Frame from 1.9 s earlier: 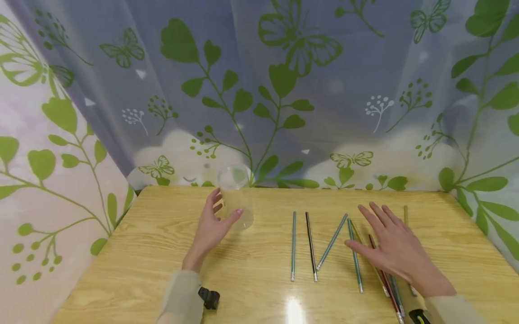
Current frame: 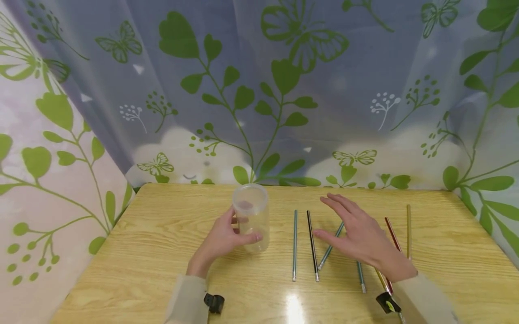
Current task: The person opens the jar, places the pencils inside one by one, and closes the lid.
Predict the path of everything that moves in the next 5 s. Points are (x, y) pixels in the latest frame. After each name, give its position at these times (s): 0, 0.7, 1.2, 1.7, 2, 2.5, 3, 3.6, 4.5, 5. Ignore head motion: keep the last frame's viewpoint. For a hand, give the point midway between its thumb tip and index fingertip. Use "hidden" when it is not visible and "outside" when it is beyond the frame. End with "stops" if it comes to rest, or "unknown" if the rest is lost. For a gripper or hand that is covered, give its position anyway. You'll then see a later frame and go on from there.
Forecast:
clear plastic jar: (253, 223) (255, 233) (256, 235) (256, 236) (256, 235) (257, 235) (257, 234) stops
translucent round jar lid: (251, 199) (253, 209) (254, 212) (254, 212) (255, 211) (255, 210) (255, 211) (255, 210) stops
left hand: (256, 218) (261, 228) stops
right hand: (315, 211) (276, 210) (255, 210) (249, 210) (249, 209) (248, 212) (248, 209) (247, 211) (260, 207) (258, 206)

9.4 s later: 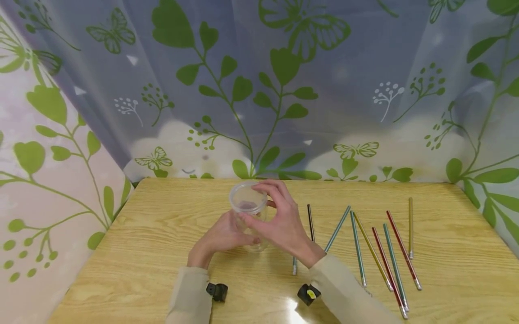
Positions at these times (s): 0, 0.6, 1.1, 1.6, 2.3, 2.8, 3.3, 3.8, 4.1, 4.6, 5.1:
clear plastic jar: (251, 222) (251, 222) (243, 216) (239, 212) (239, 211) (240, 210) (250, 209) (256, 210) stops
translucent round jar lid: (248, 197) (250, 192) (262, 196) (272, 202) (279, 226) (274, 256) (268, 283) stops
left hand: (259, 220) (259, 220) (251, 211) (243, 206) (238, 198) (242, 200) (251, 199) (259, 199) stops
right hand: (248, 200) (251, 196) (262, 202) (272, 209) (282, 233) (278, 260) (272, 283) (270, 290) (270, 289) (278, 266) (315, 237)

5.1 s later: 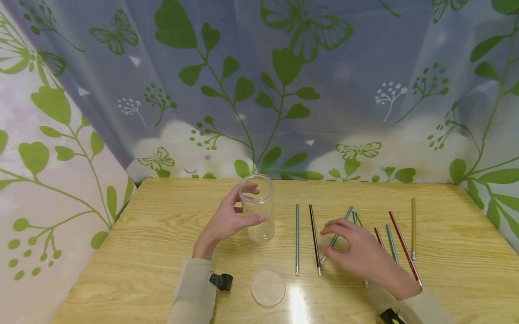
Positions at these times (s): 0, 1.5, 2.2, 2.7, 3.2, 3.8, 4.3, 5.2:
yellow pencil: (375, 251) (373, 244) (370, 224) (370, 203) (367, 184) (357, 164) (335, 149) (287, 163)
right hand: (317, 238) (360, 222) (361, 196) (368, 185) (371, 164) (367, 145) (349, 133) (302, 143)

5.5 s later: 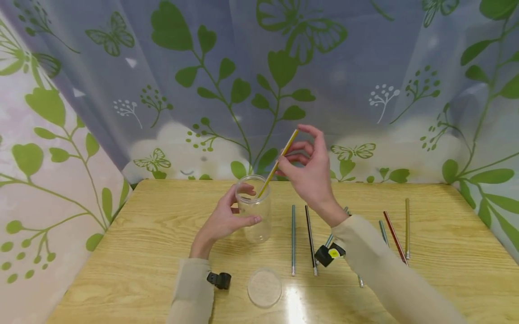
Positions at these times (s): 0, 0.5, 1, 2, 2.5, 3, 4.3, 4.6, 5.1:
yellow pencil: (276, 167) (265, 185) (258, 204) (254, 207) stops
right hand: (285, 144) (271, 157) (258, 179) (281, 182) (326, 181) (351, 187) (407, 203) (405, 204) (402, 206)

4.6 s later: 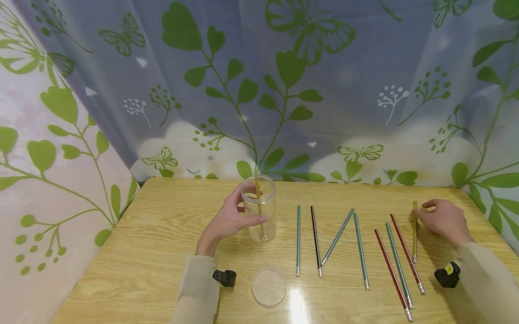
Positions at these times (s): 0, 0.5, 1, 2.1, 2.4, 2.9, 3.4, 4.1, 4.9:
yellow pencil: (414, 231) (415, 231) (419, 232) (411, 206) (403, 199) (394, 192) (379, 185) (358, 166) (332, 158)
right hand: (413, 207) (409, 208) (411, 206) (412, 178) (408, 173) (403, 166) (391, 159) (381, 142) (361, 135)

